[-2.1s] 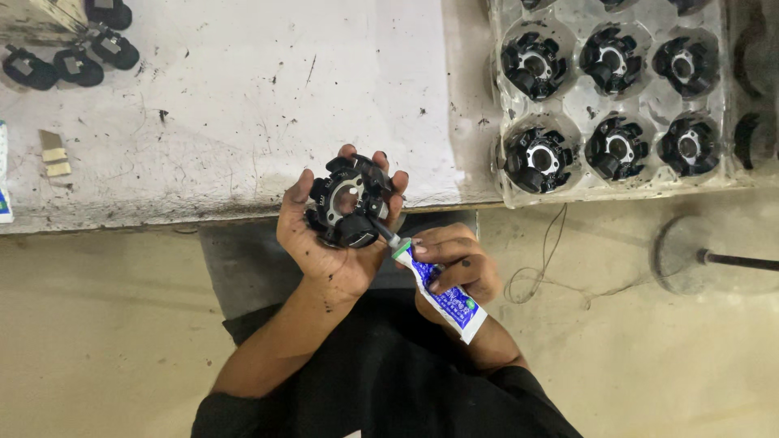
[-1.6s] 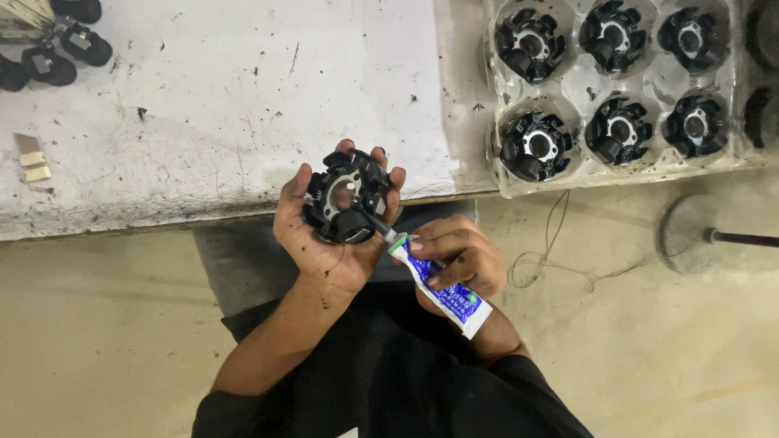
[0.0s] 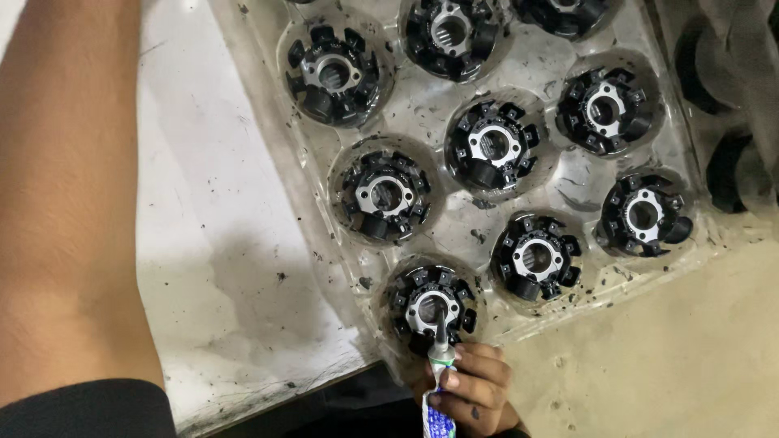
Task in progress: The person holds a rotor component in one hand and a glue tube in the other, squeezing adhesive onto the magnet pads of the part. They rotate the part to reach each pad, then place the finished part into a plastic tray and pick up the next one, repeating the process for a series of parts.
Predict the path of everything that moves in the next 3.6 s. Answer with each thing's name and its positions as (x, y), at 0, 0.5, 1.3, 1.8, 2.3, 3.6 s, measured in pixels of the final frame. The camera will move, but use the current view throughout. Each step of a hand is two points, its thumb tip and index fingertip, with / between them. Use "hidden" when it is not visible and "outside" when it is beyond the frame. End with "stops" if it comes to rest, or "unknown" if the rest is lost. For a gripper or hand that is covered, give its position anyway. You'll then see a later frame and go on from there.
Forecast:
blue and white glue tube: (439, 404) (439, 377) (441, 387) (448, 366) outside outside
black rotor with silver hub: hidden hidden (165, 154) (197, 353) (235, 409) (271, 422)
right hand: (421, 364)/(433, 395) (414, 357)/(434, 376) (426, 342)/(441, 368) (416, 351)/(446, 357) outside outside

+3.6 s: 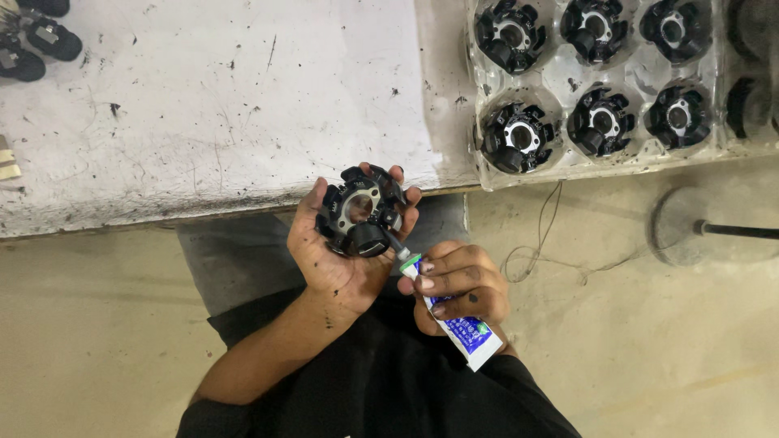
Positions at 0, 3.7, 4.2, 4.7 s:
blue and white glue tube: (453, 314) (432, 245) (425, 238) (440, 247)
right hand: (396, 282)/(443, 305) (416, 214)/(440, 244) (413, 219)/(423, 235) (416, 202)/(440, 228)

